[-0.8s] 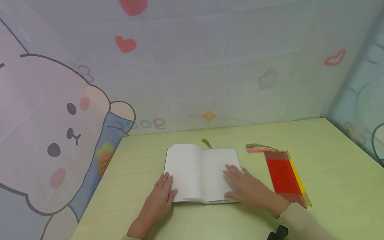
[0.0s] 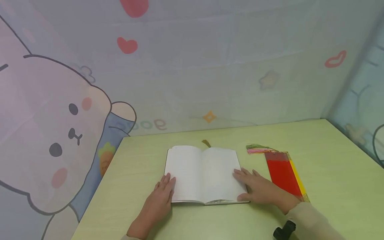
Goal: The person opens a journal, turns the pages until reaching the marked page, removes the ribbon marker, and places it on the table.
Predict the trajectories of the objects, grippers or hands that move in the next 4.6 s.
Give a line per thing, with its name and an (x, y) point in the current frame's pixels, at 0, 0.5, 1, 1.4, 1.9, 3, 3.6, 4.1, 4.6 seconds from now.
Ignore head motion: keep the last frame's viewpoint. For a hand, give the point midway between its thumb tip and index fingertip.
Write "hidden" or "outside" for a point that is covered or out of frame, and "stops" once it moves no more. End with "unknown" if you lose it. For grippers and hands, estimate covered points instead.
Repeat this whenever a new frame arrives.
beige bookmark with tassel: hidden hidden (218, 187) (218, 187) (218, 187) (218, 187) (215, 178) (215, 178) (213, 174)
right hand: (230, 181) (229, 172) (224, 167) (211, 171) (198, 175) (205, 168) (214, 173) (213, 174) (218, 166)

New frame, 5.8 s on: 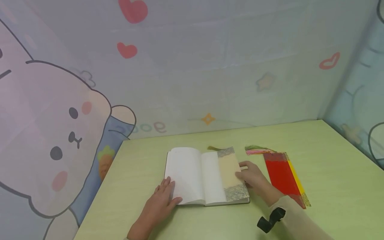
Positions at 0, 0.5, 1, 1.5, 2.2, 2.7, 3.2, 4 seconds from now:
brown journal with white pages: (203, 177) (203, 178) (203, 178) (203, 178) (204, 178) (206, 177) (214, 176) (224, 177)
beige bookmark with tassel: (232, 173) (243, 174) (259, 177) (272, 178) (279, 178) stops
left hand: (177, 186) (177, 185) (175, 182) (174, 182) (173, 179) (176, 171) (188, 162) (219, 191)
right hand: (233, 167) (244, 166) (259, 168) (272, 169) (280, 169) (286, 169) (281, 165) (275, 165)

